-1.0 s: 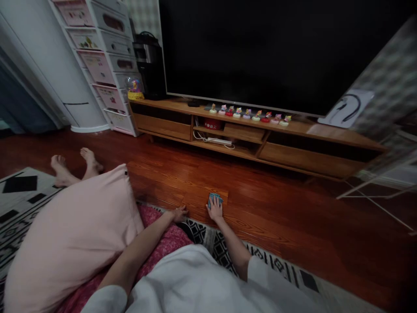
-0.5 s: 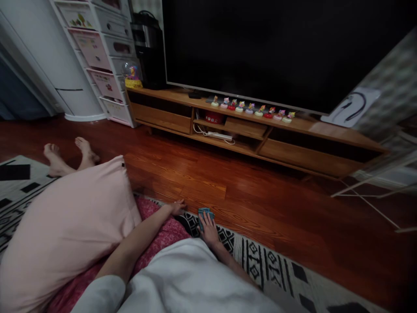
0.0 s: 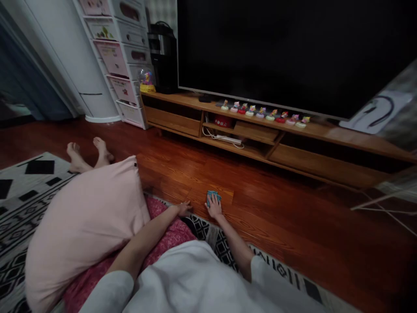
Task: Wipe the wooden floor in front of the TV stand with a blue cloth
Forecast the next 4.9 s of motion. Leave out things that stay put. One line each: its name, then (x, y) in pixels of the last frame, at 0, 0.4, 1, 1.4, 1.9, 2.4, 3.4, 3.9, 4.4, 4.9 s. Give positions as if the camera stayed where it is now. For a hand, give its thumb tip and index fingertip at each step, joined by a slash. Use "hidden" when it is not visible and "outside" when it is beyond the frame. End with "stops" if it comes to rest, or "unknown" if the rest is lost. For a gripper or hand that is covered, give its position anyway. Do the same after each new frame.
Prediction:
blue cloth: (213, 199) (208, 211) (205, 211) (253, 215) (211, 208) (280, 226) (270, 212) (219, 209) (264, 212) (225, 206)
left hand: (189, 217)/(192, 207) (191, 218)/(194, 209) (191, 218)/(193, 208) (189, 218)/(192, 208) (187, 218)/(191, 209) (192, 217)/(198, 210) (190, 216)/(199, 211) (191, 218)/(199, 210) (189, 217)/(199, 208) (203, 228)/(210, 212)
right hand: (205, 204)/(207, 197) (202, 219)/(201, 208) (200, 220)/(199, 210) (242, 215)/(247, 209) (207, 215)/(206, 206) (269, 220)/(277, 217) (261, 211)/(266, 206) (212, 217)/(214, 206) (255, 212)/(258, 206) (220, 212)/(219, 203)

